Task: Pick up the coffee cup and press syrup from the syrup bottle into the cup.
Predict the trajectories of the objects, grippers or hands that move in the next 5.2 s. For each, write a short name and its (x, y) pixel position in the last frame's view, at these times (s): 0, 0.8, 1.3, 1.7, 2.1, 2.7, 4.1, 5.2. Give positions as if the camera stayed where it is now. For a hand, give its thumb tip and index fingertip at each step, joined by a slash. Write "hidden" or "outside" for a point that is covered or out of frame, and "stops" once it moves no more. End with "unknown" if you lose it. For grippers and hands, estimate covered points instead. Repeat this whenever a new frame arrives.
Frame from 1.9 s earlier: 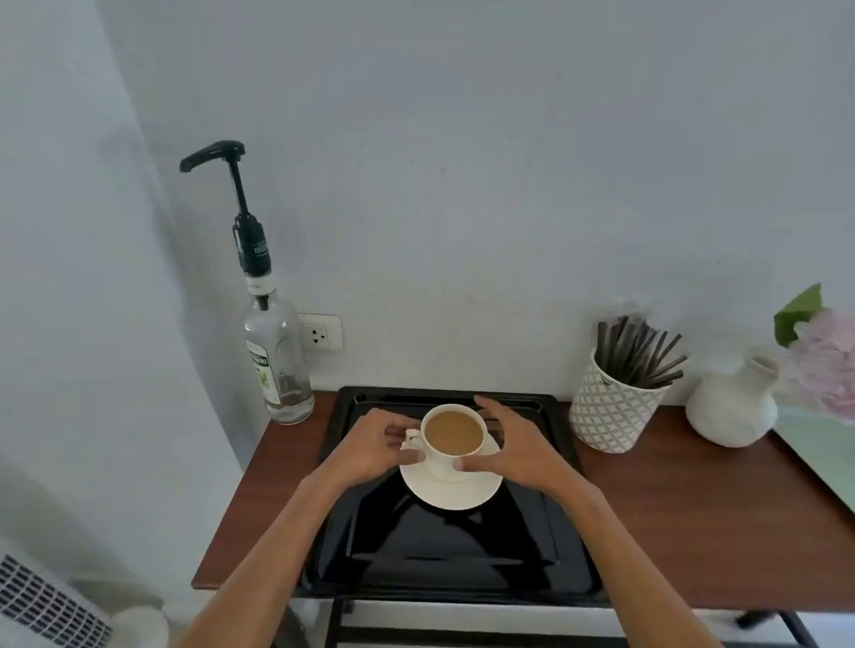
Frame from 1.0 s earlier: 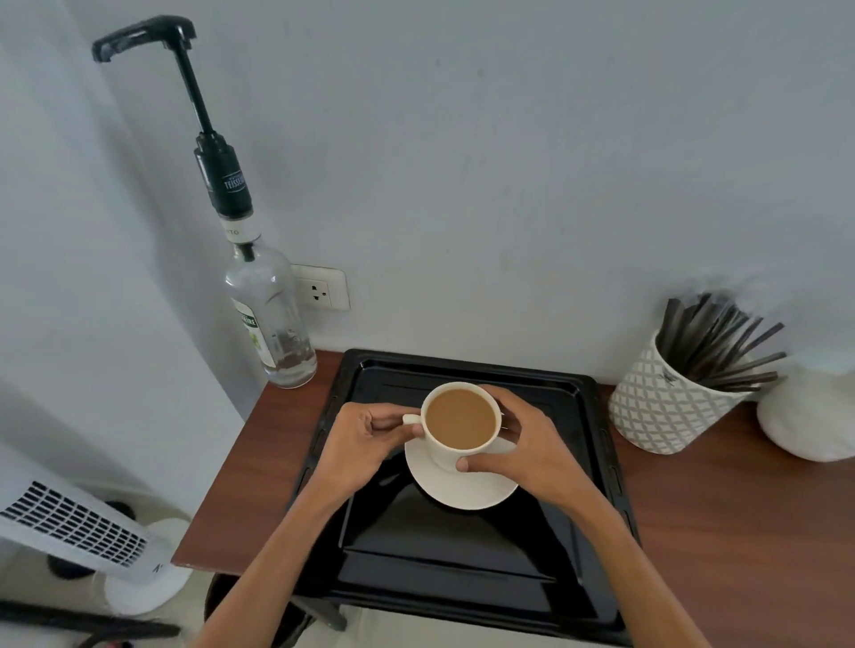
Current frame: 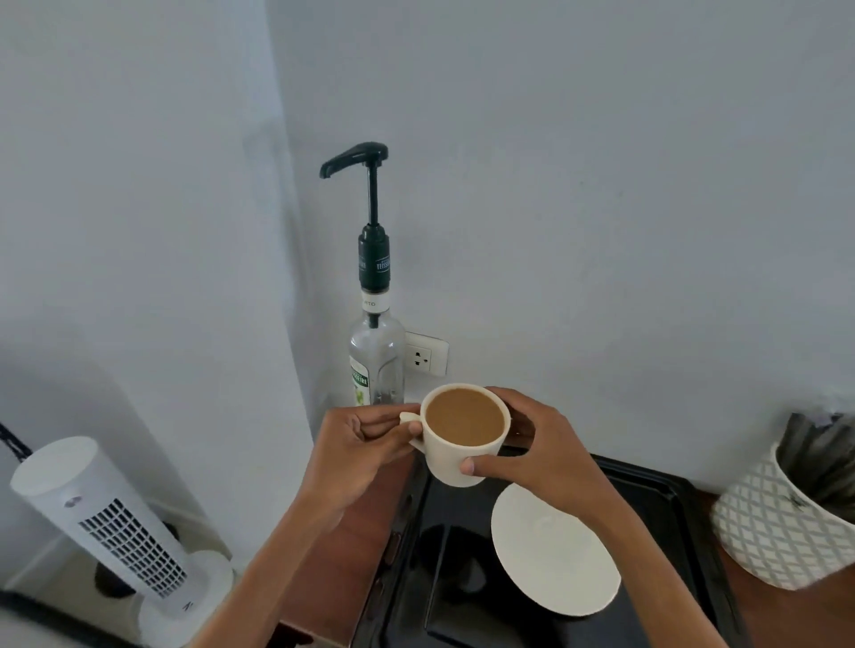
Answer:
white coffee cup: (462, 432) (357, 341) (305, 299) (292, 258) (305, 239) (312, 237) (309, 234) (314, 228)
dark green syrup pump head: (359, 155) (359, 155) (359, 155) (364, 167) (365, 177) (366, 181) (358, 181) (358, 181)
left hand: (420, 420)/(428, 404) (305, 328)/(318, 319) (243, 283)/(265, 277) (230, 239)/(248, 231) (244, 218)/(258, 209) (252, 216)/(267, 207) (243, 209)/(267, 206) (247, 202)/(272, 200)
right hand: (455, 468)/(467, 393) (349, 372)/(369, 305) (411, 112)/(396, 136) (304, 76)/(318, 165) (312, 88)/(314, 173) (312, 89)/(310, 172) (307, 81)/(321, 195) (310, 87)/(324, 192)

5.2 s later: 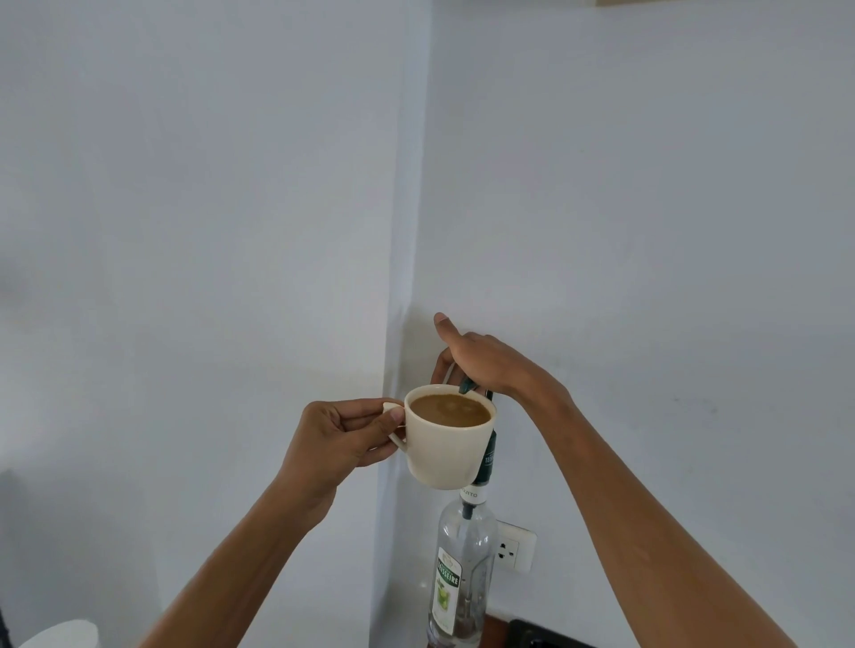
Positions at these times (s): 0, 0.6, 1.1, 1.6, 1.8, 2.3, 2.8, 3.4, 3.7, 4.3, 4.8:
white coffee cup: (448, 434) (446, 432) (444, 430) (438, 437) (439, 433) (445, 435) (445, 432) (445, 436) (445, 444) (502, 505) (654, 639)
dark green syrup pump head: (470, 383) (469, 386) (469, 387) (475, 378) (471, 380) (471, 385) (470, 387) (473, 382) (479, 375) (483, 369) (483, 369)
left hand: (398, 413)/(407, 404) (397, 412)/(407, 401) (395, 412)/(405, 402) (390, 417)/(398, 407) (391, 415)/(400, 406) (397, 413)/(406, 404) (397, 410)/(408, 400) (397, 416)/(408, 405) (396, 422)/(405, 412) (448, 484)/(459, 473) (587, 602)/(600, 594)
right hand: (440, 313)/(433, 387) (438, 316)/(436, 386) (434, 318)/(435, 389) (442, 307)/(436, 389) (438, 306)/(432, 389) (438, 315)/(438, 392) (437, 317)/(440, 387) (440, 310)/(438, 391) (455, 294)/(446, 368) (582, 402)/(550, 420) outside/(677, 602)

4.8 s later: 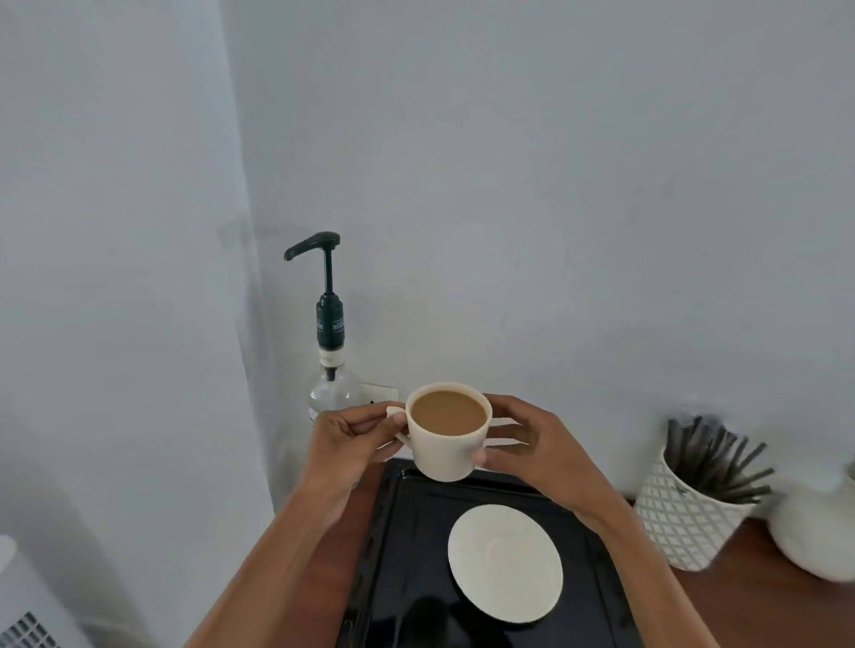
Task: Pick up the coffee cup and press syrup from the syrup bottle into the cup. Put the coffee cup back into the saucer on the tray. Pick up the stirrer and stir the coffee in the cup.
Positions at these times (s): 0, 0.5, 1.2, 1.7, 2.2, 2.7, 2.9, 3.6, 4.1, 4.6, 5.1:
white coffee cup: (446, 429) (516, 488) (513, 532) stops
thin brown stirrer: hidden hidden hidden hidden hidden hidden (712, 480) (661, 446) (556, 504) (522, 483) (518, 492)
left hand: (402, 415)/(411, 407) (479, 480)/(485, 467) (482, 520)/(483, 510) (479, 524)/(481, 512) (477, 532)/(482, 516) stops
right hand: (468, 455)/(468, 404) (532, 520)/(529, 460) (523, 568)/(528, 502) (523, 571)/(530, 510) (554, 549)/(560, 492) (696, 482)/(714, 463) (690, 489)/(689, 493) (673, 415)/(660, 429) (557, 478)/(549, 497) (529, 463)/(519, 478) (524, 471)/(515, 490)

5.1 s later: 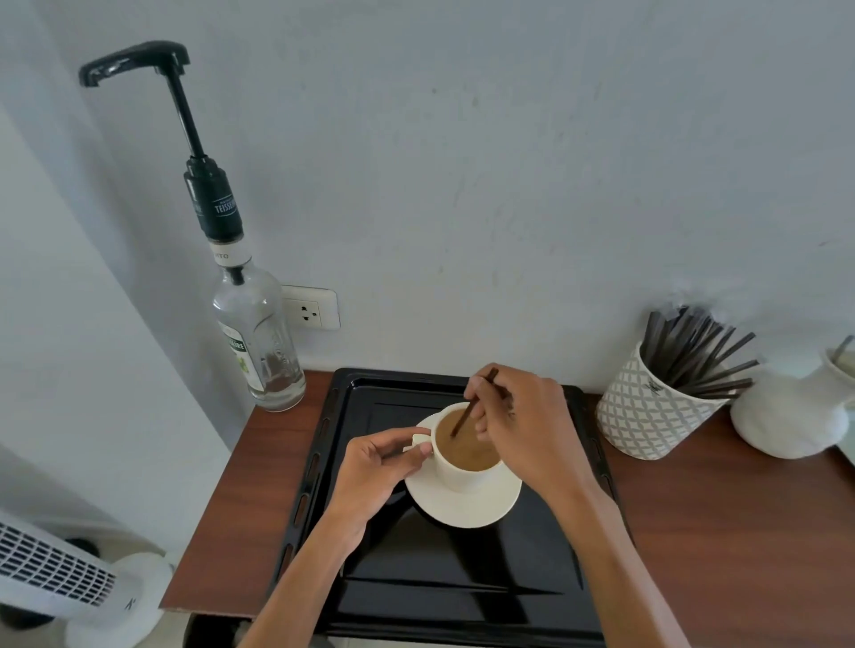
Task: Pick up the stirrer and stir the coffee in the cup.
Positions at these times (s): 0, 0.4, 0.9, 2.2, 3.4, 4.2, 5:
thin brown stirrer: (473, 404) (500, 416) (514, 402) (520, 419) (524, 411) (482, 414) (519, 404)
right hand: (481, 379)/(469, 402) (500, 386)/(497, 418) (521, 375)/(512, 402) (527, 394)/(520, 421) (530, 386)/(523, 410) (490, 390)/(480, 412) (537, 384)/(519, 403)

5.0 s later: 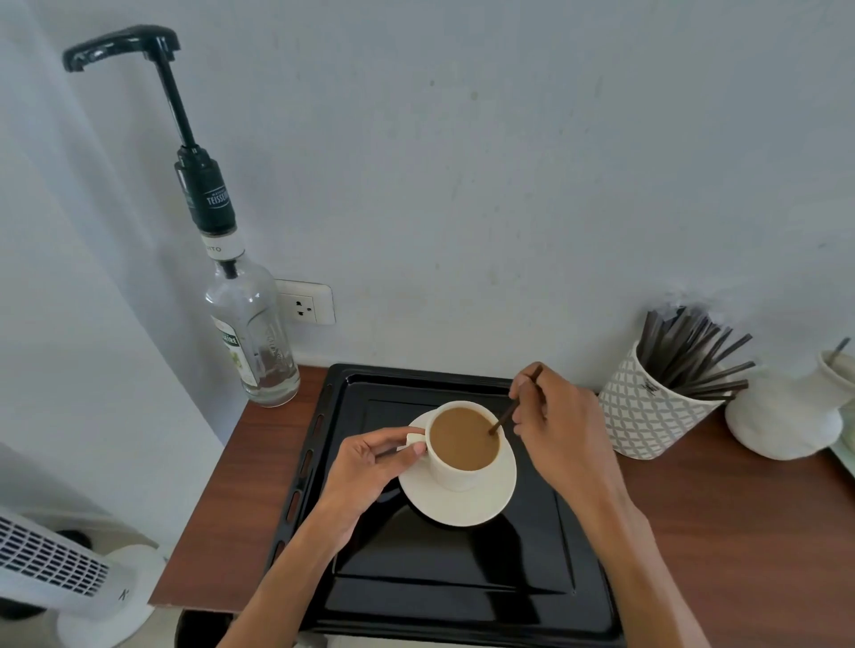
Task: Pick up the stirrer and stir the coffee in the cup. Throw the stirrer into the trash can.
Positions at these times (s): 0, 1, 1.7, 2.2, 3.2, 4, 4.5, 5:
thin brown stirrer: (514, 404) (518, 423) (510, 413) (506, 417) (332, 499) (140, 563) (215, 589) (239, 594)
left hand: (423, 444)/(429, 430) (423, 445)/(427, 431) (422, 448)/(427, 432) (418, 450)/(420, 433) (77, 551)/(86, 477) (73, 532)/(73, 471) (188, 498)/(151, 437) (192, 495)/(143, 442)
right hand: (532, 384)/(514, 402) (535, 406)/(516, 424) (525, 399)/(507, 417) (531, 393)/(510, 409) (385, 500)/(351, 498) (154, 554)/(152, 556) (231, 574)/(217, 584) (245, 582)/(244, 587)

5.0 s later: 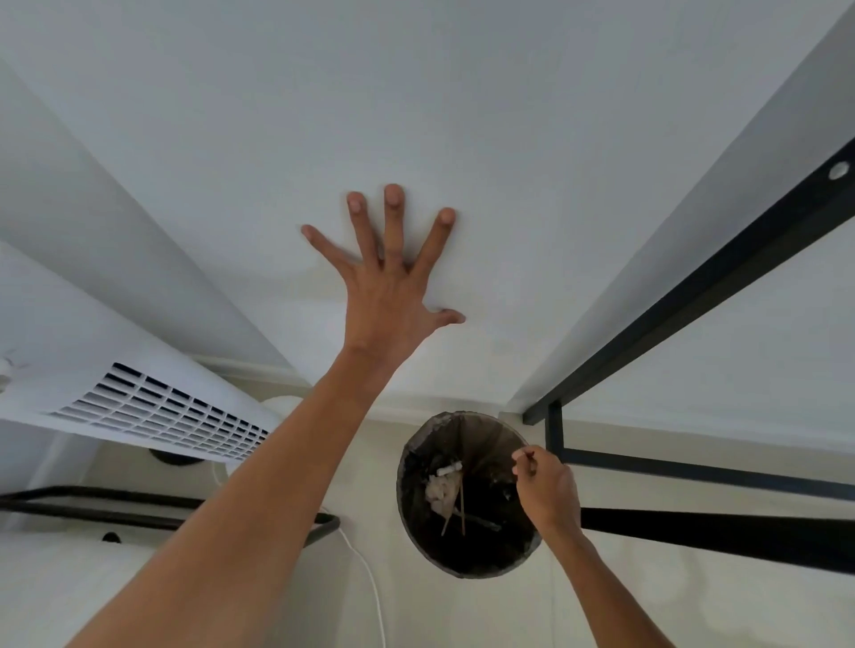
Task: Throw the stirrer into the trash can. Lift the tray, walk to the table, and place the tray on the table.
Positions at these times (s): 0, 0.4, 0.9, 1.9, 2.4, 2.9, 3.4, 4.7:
left hand: (472, 321)/(432, 190) (467, 316)/(428, 191) (423, 458)/(395, 356) unknown
right hand: (521, 453)/(513, 458) (512, 448)/(522, 443) (533, 458)/(546, 443) unknown

